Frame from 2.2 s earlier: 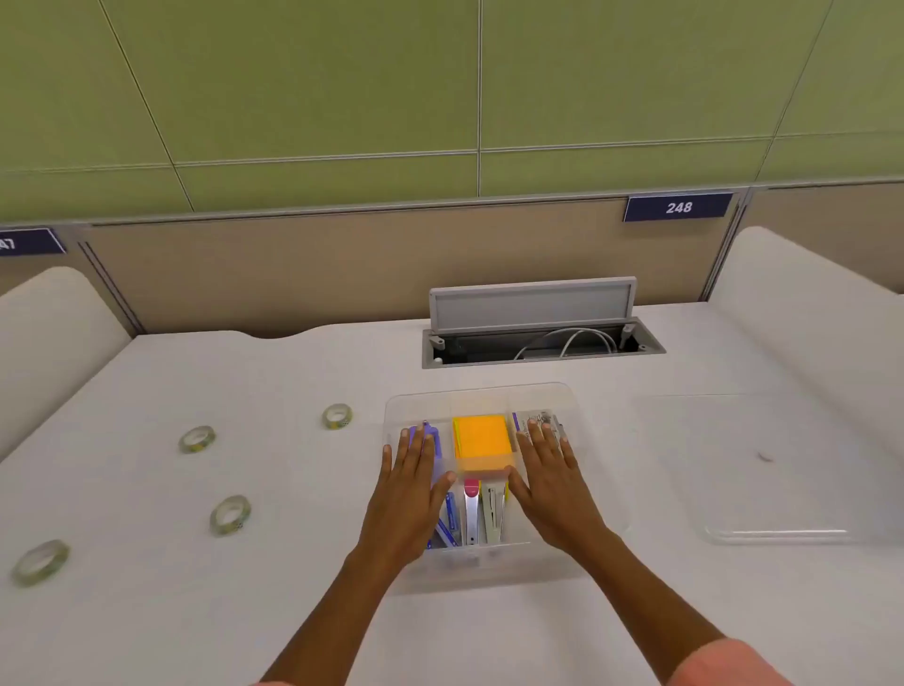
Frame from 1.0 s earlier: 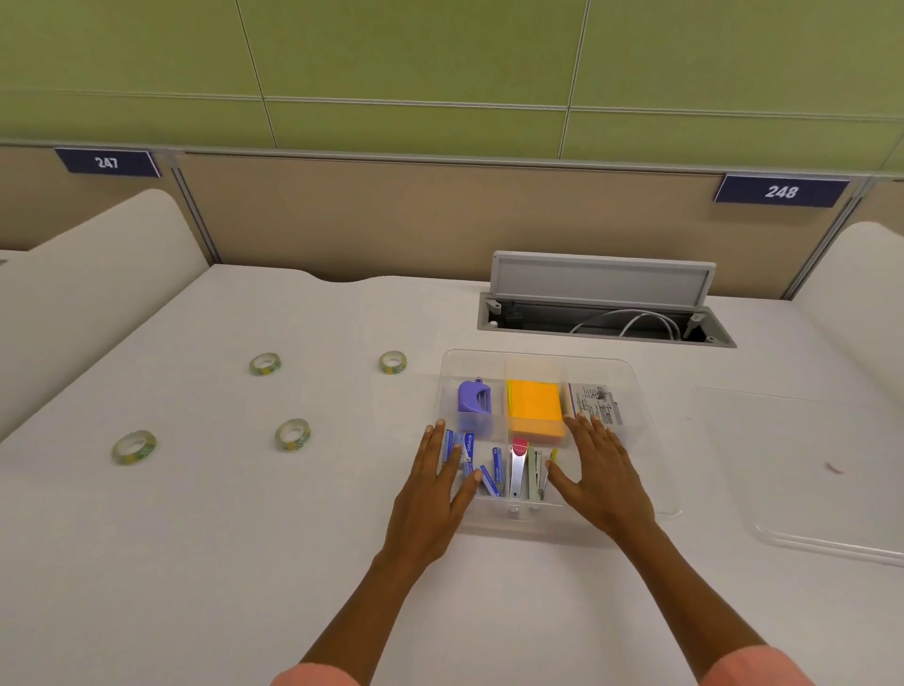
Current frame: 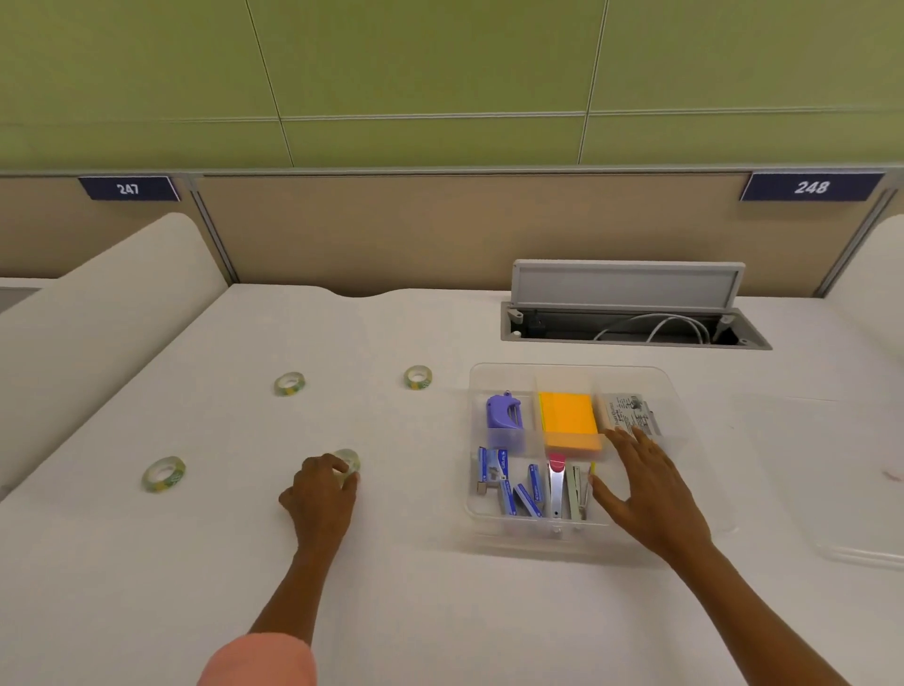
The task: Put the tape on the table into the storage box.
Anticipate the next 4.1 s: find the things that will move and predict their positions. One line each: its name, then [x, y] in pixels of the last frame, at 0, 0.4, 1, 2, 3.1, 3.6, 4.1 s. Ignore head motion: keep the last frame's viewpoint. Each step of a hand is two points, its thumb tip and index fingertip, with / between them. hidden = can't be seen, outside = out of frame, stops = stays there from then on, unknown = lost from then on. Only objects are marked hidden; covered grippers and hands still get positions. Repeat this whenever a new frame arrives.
clear tape roll: [345, 463] [480, 404] [650, 480] [639, 516] stops
left hand: [350, 475]/[341, 474] [494, 413]/[483, 404] [662, 489]/[654, 472] [634, 497]/[658, 473] [406, 466]/[389, 444] [407, 462]/[390, 445] [407, 457]/[395, 442]
right hand: [590, 480]/[608, 430] [661, 454]/[669, 427] [704, 467]/[708, 446] [699, 468]/[706, 440] [459, 398]/[461, 370] [421, 384]/[420, 368] [420, 389]/[423, 369]

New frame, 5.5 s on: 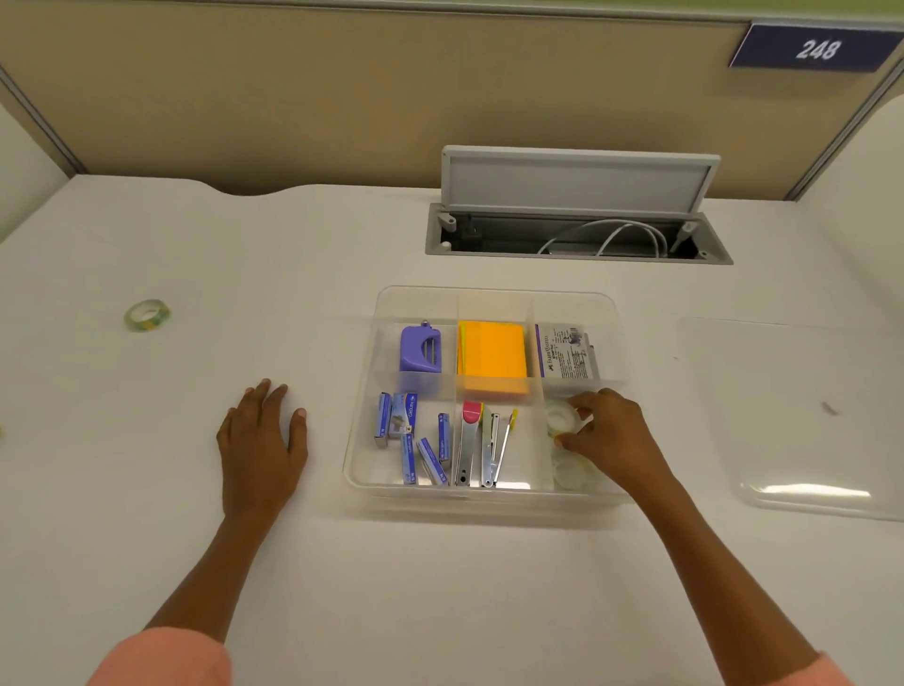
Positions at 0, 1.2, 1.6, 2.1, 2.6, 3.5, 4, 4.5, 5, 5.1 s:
clear tape roll: [147, 314] [147, 314] [147, 314] [147, 314] [202, 310] [620, 365] [616, 431] [610, 423] stops
left hand: [293, 418]/[278, 394] [254, 402]/[221, 382] [239, 398]/[210, 379] [240, 394]/[210, 373] [243, 396]/[212, 376] [249, 403]/[217, 389] [253, 410]/[229, 391] [249, 412]/[233, 397] [249, 417]/[232, 390] [250, 416]/[233, 389]
right hand: [557, 440]/[567, 408] [381, 342]/[377, 322] [277, 327]/[264, 295] [227, 312]/[181, 287] [226, 319]/[226, 296] [606, 390]/[626, 344] [604, 453]/[609, 405] [608, 445]/[606, 397] [604, 444]/[612, 395] [594, 438]/[603, 390]

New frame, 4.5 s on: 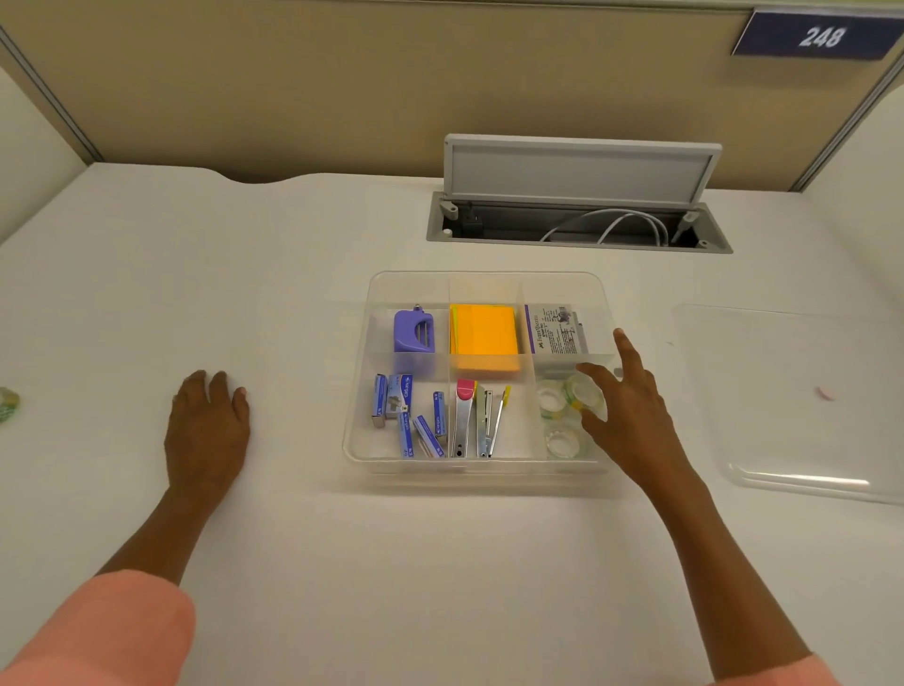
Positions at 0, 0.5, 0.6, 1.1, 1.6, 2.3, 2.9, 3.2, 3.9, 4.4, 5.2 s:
clear tape roll: [6, 405] [6, 405] [6, 405] [6, 405] outside [224, 342] [574, 421] [582, 438] stops
left hand: [233, 397]/[217, 384] [233, 402]/[216, 378] [234, 402]/[217, 377] [125, 410]/[120, 382] [18, 429]/outside [249, 356]/[235, 351] [572, 438]/[577, 419] [590, 450]/[594, 432] [587, 451]/[577, 416] [585, 449]/[575, 416] [579, 436]/[573, 417]
right hand: [583, 412]/[580, 367] [579, 410]/[585, 363] [569, 405]/[576, 359] [425, 395]/[426, 355] [301, 401]/[301, 362] [461, 362]/[465, 334] [618, 382]/[616, 351] [621, 382]/[618, 353] [638, 384]/[622, 357] [628, 376]/[617, 355] [580, 391]/[582, 373]

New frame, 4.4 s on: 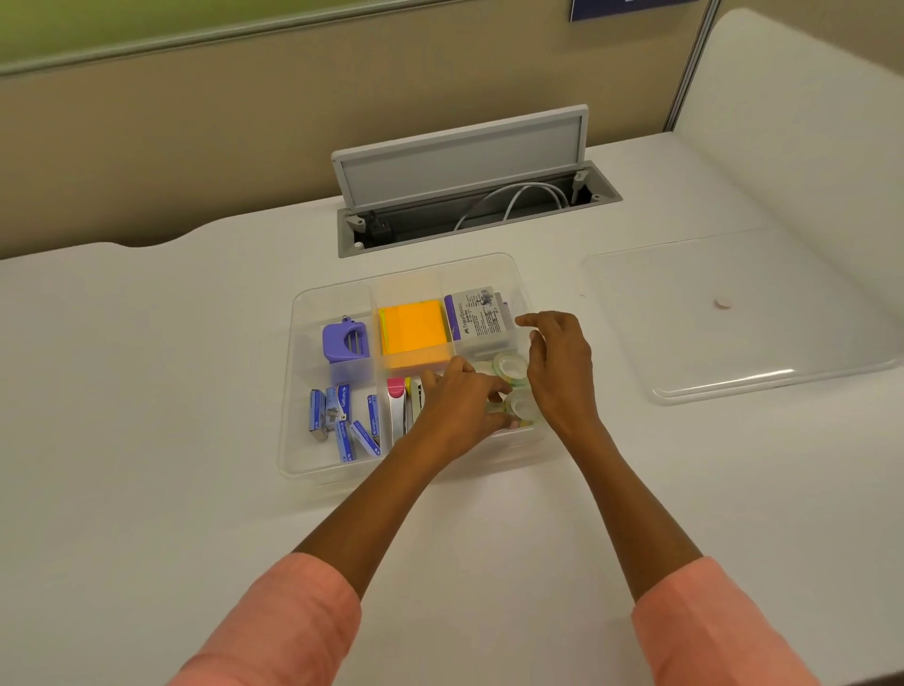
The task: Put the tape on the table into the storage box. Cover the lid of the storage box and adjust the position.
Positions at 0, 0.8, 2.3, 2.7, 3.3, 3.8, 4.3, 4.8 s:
clear plastic box lid with red sticker: [733, 310] [733, 310] [695, 288] [487, 215] [341, 142] [433, 317] [437, 350] [442, 349]
left hand: [518, 412]/[505, 385] [509, 401]/[502, 386] [489, 319]/[487, 267] [433, 265]/[433, 221] [216, 238]/[207, 225] [273, 344]/[272, 335] [292, 357]/[276, 341] [293, 370]/[285, 357]
right hand: [538, 334]/[525, 318] [502, 360]/[502, 343] [681, 309]/[642, 289] [521, 231]/[507, 229] [498, 257]/[545, 197] [546, 293]/[545, 295] [547, 346]/[535, 373] [542, 350]/[544, 348]

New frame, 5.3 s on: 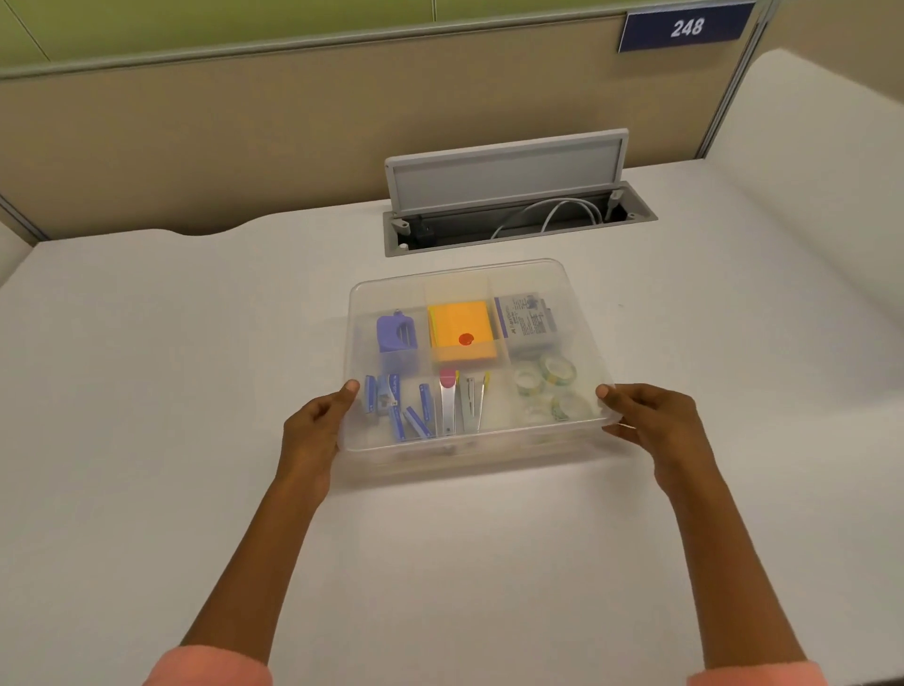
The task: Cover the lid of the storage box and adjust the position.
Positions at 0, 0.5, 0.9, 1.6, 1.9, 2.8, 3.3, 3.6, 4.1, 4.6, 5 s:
left hand: [352, 384]/[356, 398] [354, 416]/[350, 414] [348, 422]/[357, 408] [357, 416]/[360, 423] [348, 318]/[346, 333] [341, 264]/[349, 294] [365, 266]/[365, 298] [370, 274]/[364, 306] [384, 278]/[367, 270] [429, 307]/[406, 279] [425, 314]/[398, 278]
right hand: [599, 389]/[603, 398] [611, 392]/[611, 405] [610, 384]/[607, 385] [596, 356]/[596, 376] [571, 284]/[568, 308] [558, 227]/[551, 259] [527, 241]/[534, 273] [525, 252]/[537, 282] [532, 253]/[553, 258] [492, 286]/[498, 266] [489, 293]/[500, 264]

